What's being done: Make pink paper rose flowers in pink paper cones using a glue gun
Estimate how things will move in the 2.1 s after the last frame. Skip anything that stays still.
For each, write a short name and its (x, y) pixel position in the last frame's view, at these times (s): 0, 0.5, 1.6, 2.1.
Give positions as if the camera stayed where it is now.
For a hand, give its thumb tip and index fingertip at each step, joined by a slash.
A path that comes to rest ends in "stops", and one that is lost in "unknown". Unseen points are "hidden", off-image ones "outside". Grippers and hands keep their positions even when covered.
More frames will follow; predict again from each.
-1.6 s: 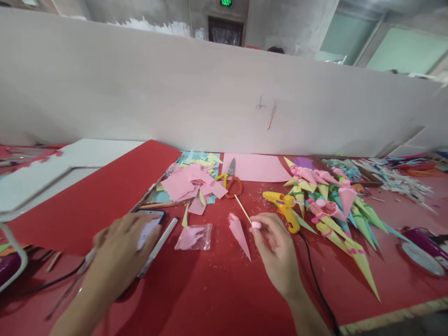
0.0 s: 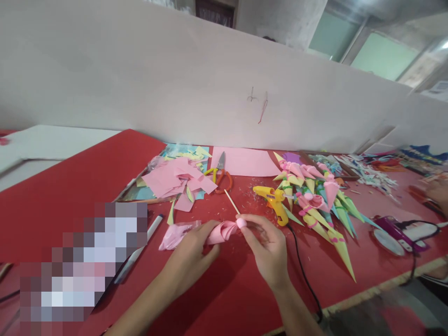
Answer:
pink paper cone: (221, 232) (219, 232) (225, 243) (223, 251)
small pink clay ball: (241, 223) (237, 223) (229, 220) (229, 220)
clear plastic bag of pink clay: (178, 234) (178, 234) (186, 246) (191, 250)
left hand: (214, 242)/(220, 244) (213, 241)/(217, 246) (193, 258)/(194, 225) (197, 257)/(205, 239)
right hand: (241, 226)/(239, 221) (238, 230)/(235, 220) (226, 245)/(235, 250) (215, 247)/(207, 248)

